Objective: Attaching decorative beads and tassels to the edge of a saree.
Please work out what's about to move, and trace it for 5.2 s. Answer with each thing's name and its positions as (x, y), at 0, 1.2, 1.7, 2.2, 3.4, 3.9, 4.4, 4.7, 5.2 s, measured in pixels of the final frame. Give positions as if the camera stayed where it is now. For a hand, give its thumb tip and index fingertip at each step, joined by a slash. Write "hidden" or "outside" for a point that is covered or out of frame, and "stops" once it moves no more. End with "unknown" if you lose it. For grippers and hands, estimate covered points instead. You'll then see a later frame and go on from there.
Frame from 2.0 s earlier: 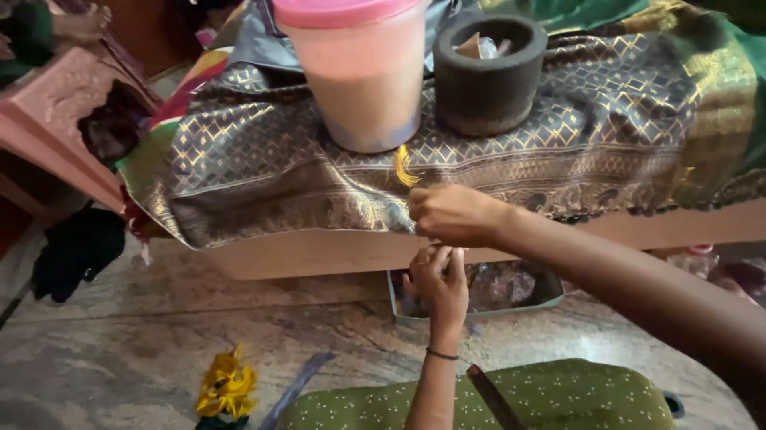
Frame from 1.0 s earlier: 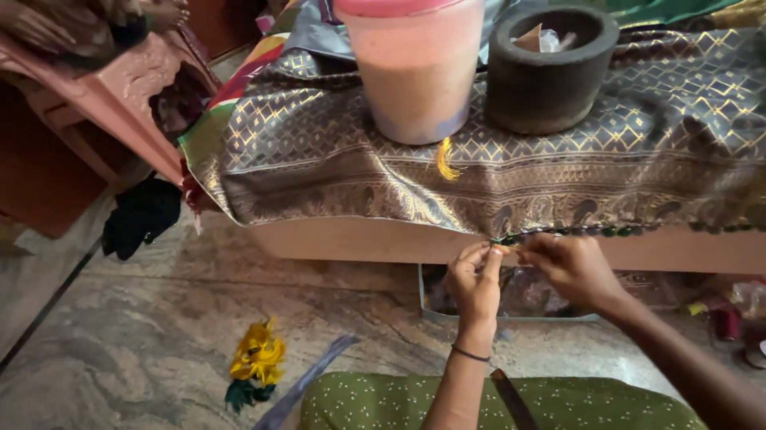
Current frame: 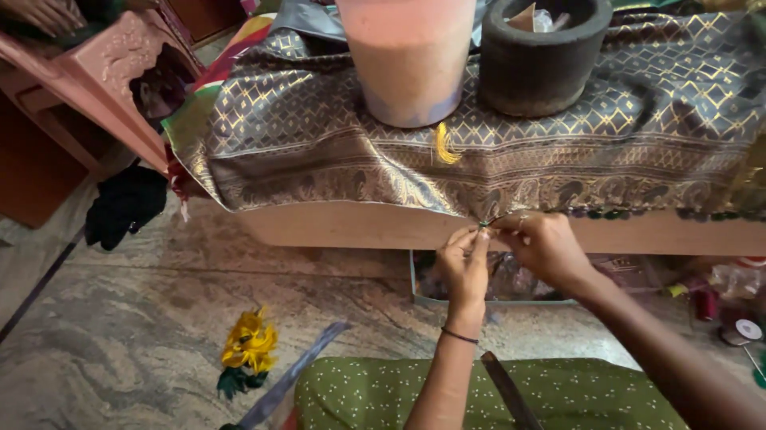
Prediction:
green silk thread bunch: (485, 228) hidden (492, 233) hidden (498, 265) (498, 265) (498, 266) (507, 260) (507, 258)
grey and gold saree: (479, 153) (480, 153) (480, 157) (489, 157) (484, 153) (482, 150) (486, 146) (494, 151) (493, 145)
left hand: (483, 233)/(488, 232) (482, 238)/(482, 232) (490, 240)/(496, 243) (514, 238)/(505, 239) (506, 233)/(499, 234) (500, 238)/(506, 229) (500, 221)/(499, 223) (503, 227)/(500, 223) (506, 224)/(501, 223)
right hand: (498, 232)/(494, 221) (482, 225)/(462, 211) (494, 244)/(491, 237) (523, 247)/(513, 231) (520, 230)/(512, 228) (514, 225)/(510, 223) (506, 237)/(509, 233) (515, 228)/(519, 225) (512, 234)/(517, 219)

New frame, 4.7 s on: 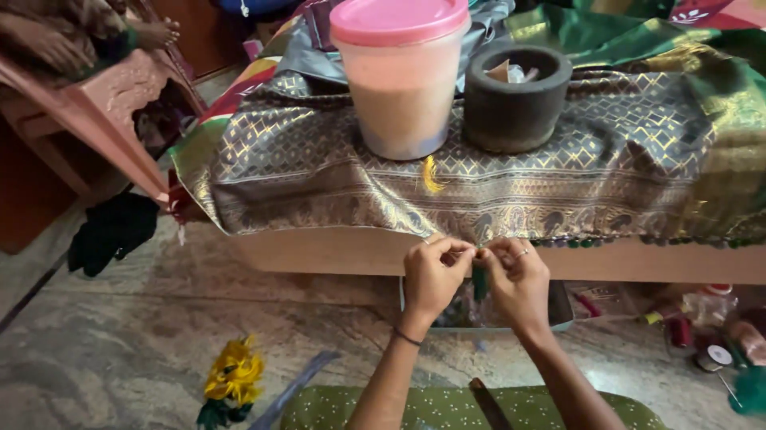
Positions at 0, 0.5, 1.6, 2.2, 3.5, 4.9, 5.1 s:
green silk thread bunch: (479, 281) (479, 271) (472, 271) (474, 269) (477, 265) (500, 248) (500, 248)
grey and gold saree: (464, 182) (463, 176) (456, 177) (453, 179) (448, 180) (456, 173) (456, 173)
left hand: (474, 250)/(471, 246) (475, 247)/(471, 246) (465, 243)/(459, 247) (480, 248)/(481, 247) (462, 232)/(471, 238) unknown
right hand: (485, 252)/(489, 249) (482, 257)/(487, 243) (494, 255)/(494, 254) (494, 247)/(494, 245) (508, 239)/(507, 237) (532, 327)/(534, 328) (546, 325)/(546, 326)

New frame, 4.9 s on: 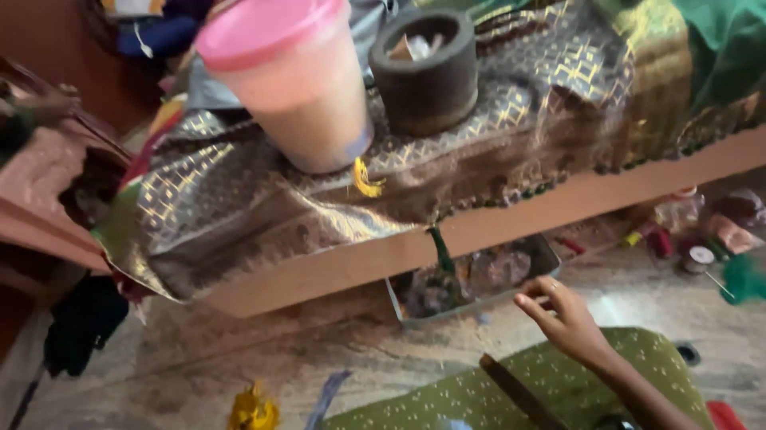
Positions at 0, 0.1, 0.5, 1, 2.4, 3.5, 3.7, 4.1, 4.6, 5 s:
large black-handled scissors: (613, 423) hidden hidden hidden hidden (527, 297) (536, 298) (559, 292) (554, 245) (547, 238)
green silk thread bunch: (442, 251) (442, 251) (442, 251) (426, 249) (435, 252) (445, 270) (447, 269) (446, 237) (451, 269) (453, 287)
right hand: (521, 298)/(525, 298) (535, 292)/(537, 292) (568, 393)/(561, 388) outside outside (559, 325)/(576, 339) (558, 328)/(573, 335) (586, 325)/(603, 335) (590, 292)/(602, 268) (588, 282)/(603, 256)

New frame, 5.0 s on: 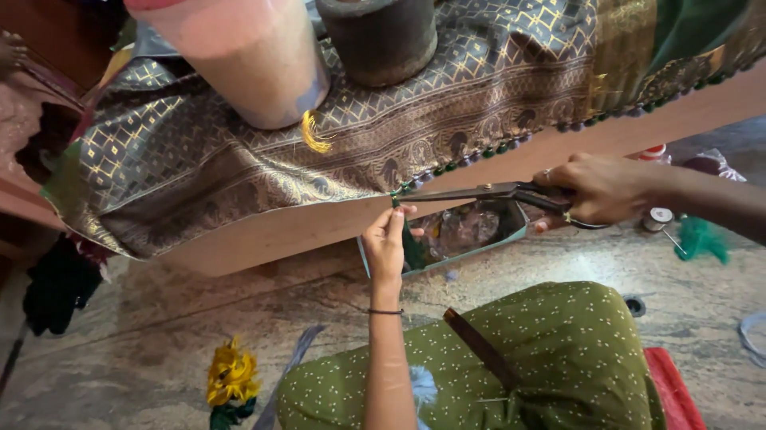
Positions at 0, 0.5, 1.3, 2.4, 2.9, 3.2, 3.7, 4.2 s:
large black-handled scissors: (500, 191) (500, 191) (504, 206) hidden hidden hidden hidden hidden
green silk thread bunch: (410, 242) (423, 238) (424, 248) (482, 275) (483, 298) (401, 369) stops
grey and gold saree: (353, 123) (364, 121) (355, 125) (355, 125) (355, 125) (370, 115) (359, 122) (353, 122)
left hand: (398, 210)/(412, 207) (408, 209)/(420, 204) (412, 209)/(419, 212) (383, 242)/(387, 243) (399, 219)/(401, 222) (371, 183)/(389, 177) (396, 191)/(397, 189) (394, 191)/(396, 189)
right hand: (538, 232)/(556, 208) (531, 228)/(552, 201) (540, 242)/(557, 226) (549, 324)/(553, 325) (489, 362)/(491, 355) (436, 384)/(433, 378) (447, 307)/(451, 307) (438, 241)/(435, 244)

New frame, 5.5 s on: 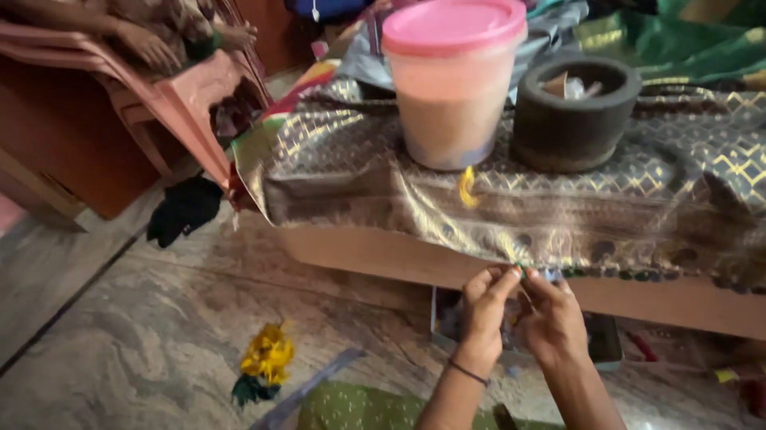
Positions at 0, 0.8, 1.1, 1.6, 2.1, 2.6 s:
grey and gold saree: (503, 201) (508, 198) (510, 197) (510, 199) (539, 192) (529, 181)
left hand: (515, 273)/(517, 273) (493, 259)/(502, 259) (458, 250)/(473, 251) (327, 216)/(332, 217) (329, 229)/(331, 229) (415, 236)/(421, 235)
right hand: (534, 276)/(537, 270) (614, 273)/(600, 272) (663, 277)/(646, 277) (667, 283)/(656, 283) (569, 402)/(566, 394) outside

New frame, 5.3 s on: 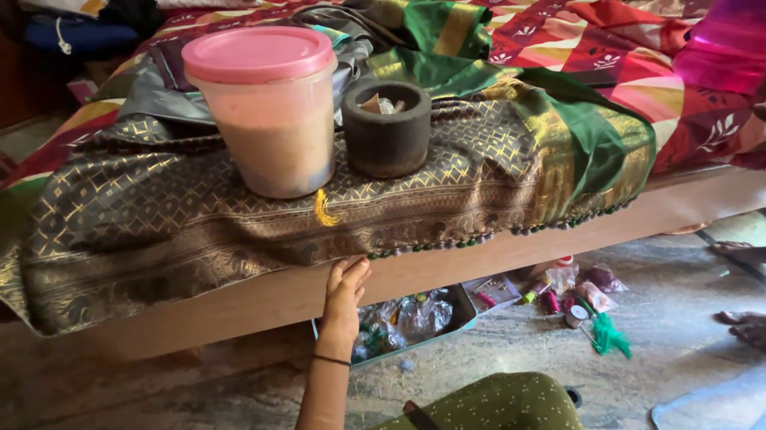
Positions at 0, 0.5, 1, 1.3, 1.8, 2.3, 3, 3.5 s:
grey and gold saree: (357, 203) (352, 205) (351, 205) (352, 204) (346, 206) (347, 205) (334, 208) (333, 207)
left hand: (362, 264)/(361, 258) (370, 268)/(373, 268) (375, 269)/(376, 271) (376, 267)/(367, 284) (372, 269)/(372, 271) (365, 271)/(368, 269) (376, 271)/(375, 277) (379, 264)/(383, 265)

